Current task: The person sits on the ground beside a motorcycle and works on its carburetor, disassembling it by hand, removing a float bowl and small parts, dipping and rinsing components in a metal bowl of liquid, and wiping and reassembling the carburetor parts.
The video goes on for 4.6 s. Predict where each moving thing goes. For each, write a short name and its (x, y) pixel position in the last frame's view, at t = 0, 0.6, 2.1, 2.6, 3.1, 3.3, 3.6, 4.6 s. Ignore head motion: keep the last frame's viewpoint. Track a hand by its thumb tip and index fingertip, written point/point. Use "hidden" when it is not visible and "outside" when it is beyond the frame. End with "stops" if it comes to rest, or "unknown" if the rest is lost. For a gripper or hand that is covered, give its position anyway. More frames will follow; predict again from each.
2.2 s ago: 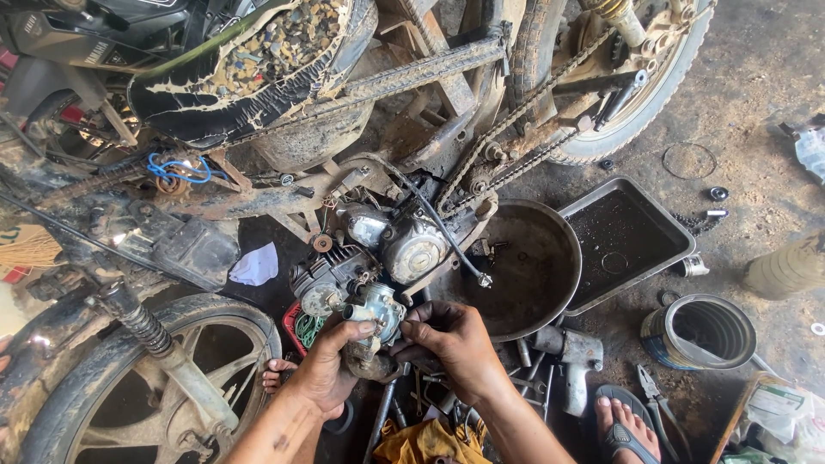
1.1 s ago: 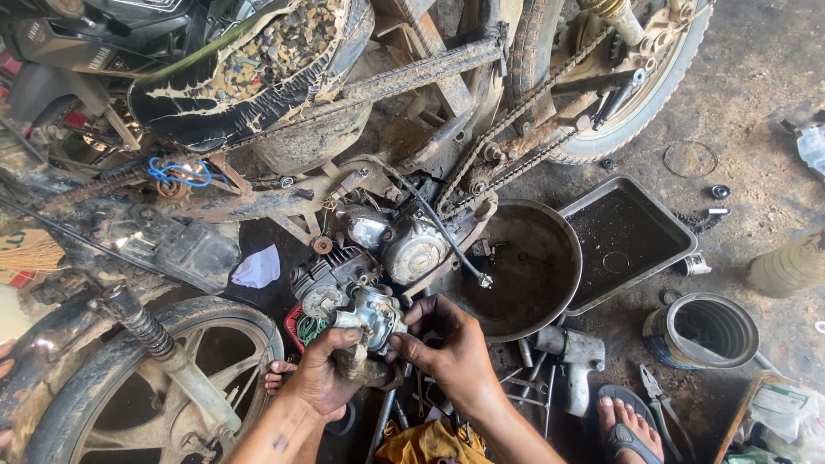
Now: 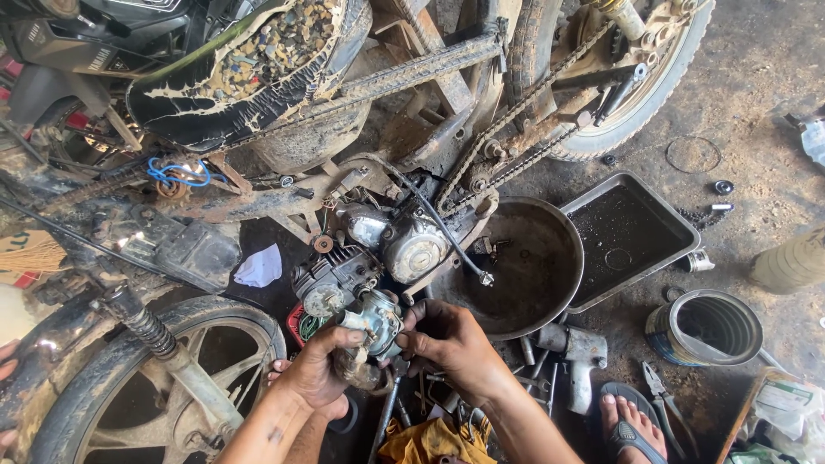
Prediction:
metal carburetor body with intake pipe: (371, 329) (370, 323) (374, 317) (372, 316) (374, 318) (372, 319) (370, 321) (369, 309)
left hand: (354, 333)/(384, 327) (353, 323)/(382, 320) (379, 327)/(394, 307) (376, 321)/(390, 304) (376, 322)/(392, 306) (371, 322)/(389, 311) (370, 325)/(384, 313) (356, 305)/(378, 304)
right hand: (406, 338)/(408, 329) (397, 343)/(402, 325) (399, 337)/(407, 317) (399, 338)/(405, 313) (407, 326)/(408, 315) (408, 325)/(408, 314) (405, 329)/(406, 317) (393, 334)/(398, 308)

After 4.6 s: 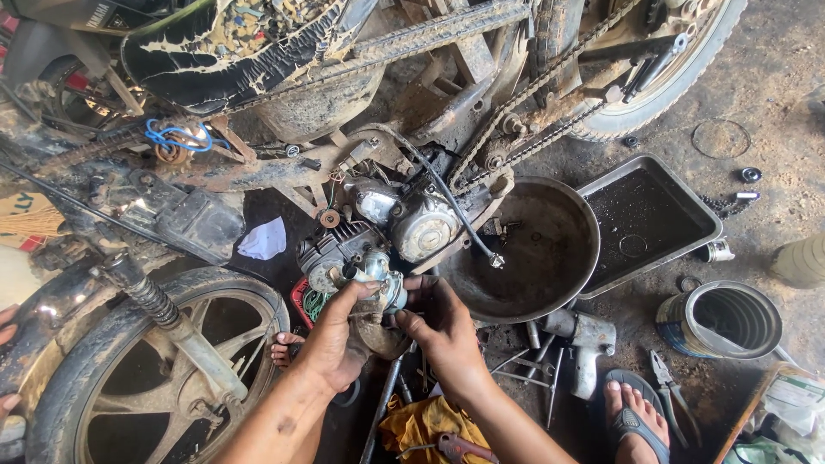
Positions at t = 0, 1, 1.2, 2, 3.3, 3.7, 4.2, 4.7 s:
metal carburetor body with intake pipe: (376, 290) (379, 289) (378, 287) (377, 291) (388, 302) (388, 304) stops
left hand: (363, 285)/(385, 285) (371, 287)/(391, 288) (367, 285)/(390, 287) (364, 282)/(382, 285) (390, 305)/(397, 287) (393, 309)/(396, 277) (391, 312)/(385, 273) (383, 317)/(387, 283)
right hand: (400, 316)/(406, 290) (394, 317)/(407, 289) (393, 318)/(407, 289) (410, 305)/(407, 290) (413, 322)/(415, 305) (411, 326)/(414, 307) stops

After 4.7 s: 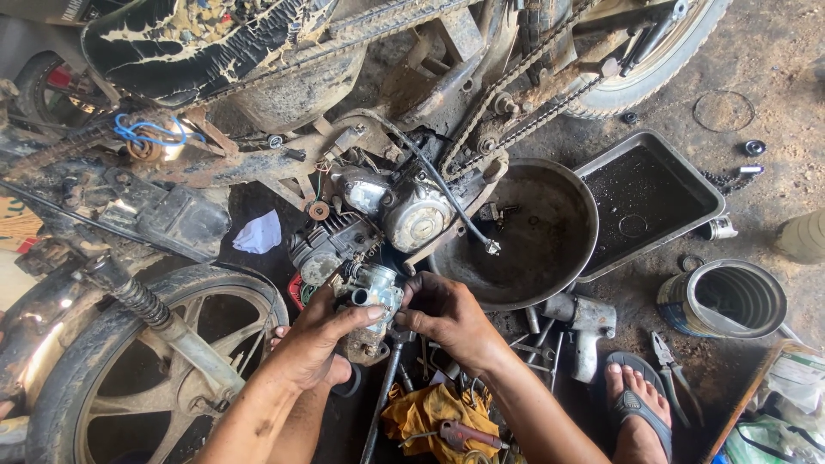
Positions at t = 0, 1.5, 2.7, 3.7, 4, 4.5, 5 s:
left hand: (372, 313)/(378, 277) (373, 324)/(377, 276) (365, 307)/(371, 283) (375, 310)/(362, 263) (375, 313)/(365, 259) (374, 313)/(359, 256) (370, 313)/(369, 275)

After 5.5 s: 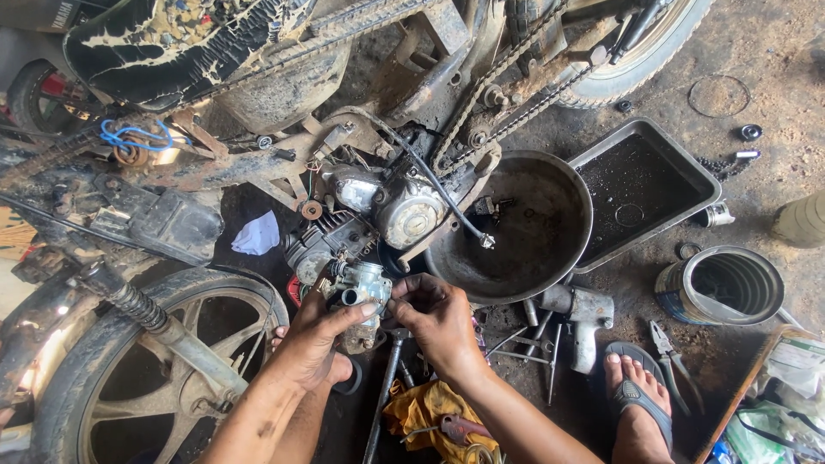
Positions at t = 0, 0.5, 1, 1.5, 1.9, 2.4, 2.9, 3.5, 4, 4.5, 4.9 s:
left hand: (369, 311)/(367, 273) (366, 310)/(359, 273) (356, 297)/(371, 296) (360, 304)/(357, 284) (368, 311)/(363, 275) (361, 306)/(360, 285) (356, 305)/(364, 283) (356, 305)/(366, 285) stops

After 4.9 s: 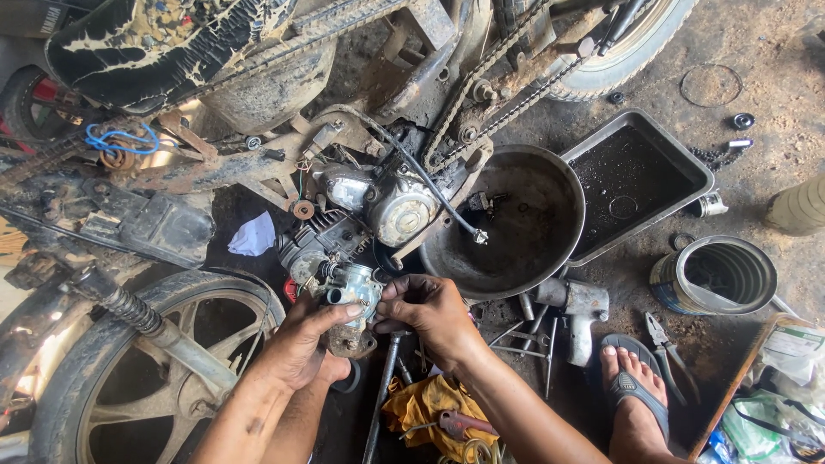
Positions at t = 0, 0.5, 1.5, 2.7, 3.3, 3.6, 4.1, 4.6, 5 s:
metal carburetor body with intake pipe: (351, 300) (351, 300) (354, 300) (354, 302) (352, 296) (350, 296) (327, 309) (322, 333) (333, 336)
carburetor float bowl: (373, 298) (374, 298) (375, 298) (376, 299) (374, 293) (372, 293) (361, 310) (356, 333) (363, 335)
left hand: (350, 309)/(362, 290) (350, 310)/(359, 287) (353, 310)/(362, 287) (352, 311)/(359, 288) (352, 304)/(364, 287) (350, 303)/(364, 291) (313, 326)/(347, 268) (313, 373)/(342, 278) (326, 361)/(353, 277)
right hand: (387, 304)/(386, 298) (389, 305)/(388, 297) (387, 296)/(385, 296) (386, 302)/(386, 299) (387, 305)/(384, 294) (383, 308)/(381, 293) (338, 353)/(366, 280) (346, 364)/(370, 321) (352, 363)/(375, 324)

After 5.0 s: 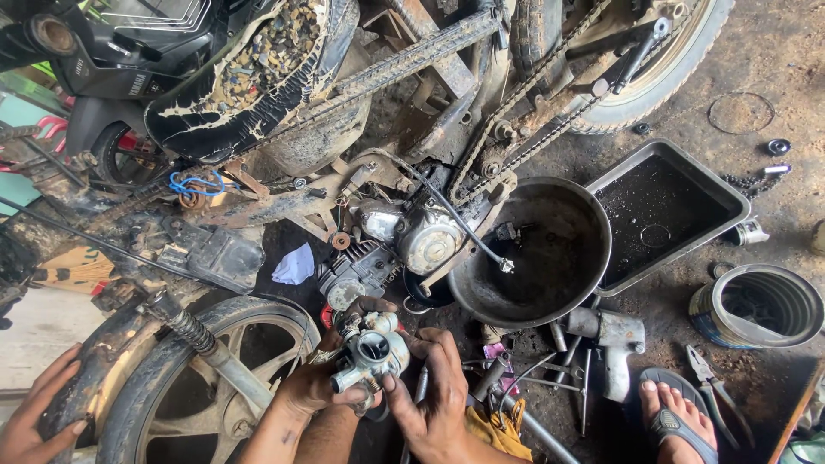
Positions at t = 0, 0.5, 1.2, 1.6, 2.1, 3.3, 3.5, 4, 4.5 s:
metal carburetor body with intake pipe: (370, 353) (380, 323) (387, 326) (388, 323) (393, 321) (343, 317) (385, 343) (496, 395) (489, 412)
carburetor float bowl: (397, 353) (400, 325) (408, 331) (408, 324) (413, 321) (444, 298) (456, 294) (519, 260) (550, 236)
left hand: (364, 374)/(389, 299) (370, 312)/(393, 316) (380, 312)/(404, 317) (378, 321)/(405, 321) (391, 323)/(379, 286) (320, 303)/(340, 299) (379, 323)/(391, 328) (503, 388)/(511, 375) (484, 401)/(492, 394)
right hand: (386, 379)/(408, 343) (413, 313)/(418, 317) (406, 355)/(413, 324) (407, 349)/(414, 308) (407, 348)/(421, 304) (443, 321)/(458, 278) (452, 321)/(469, 273) (514, 295)/(542, 237) (539, 269)/(576, 214)

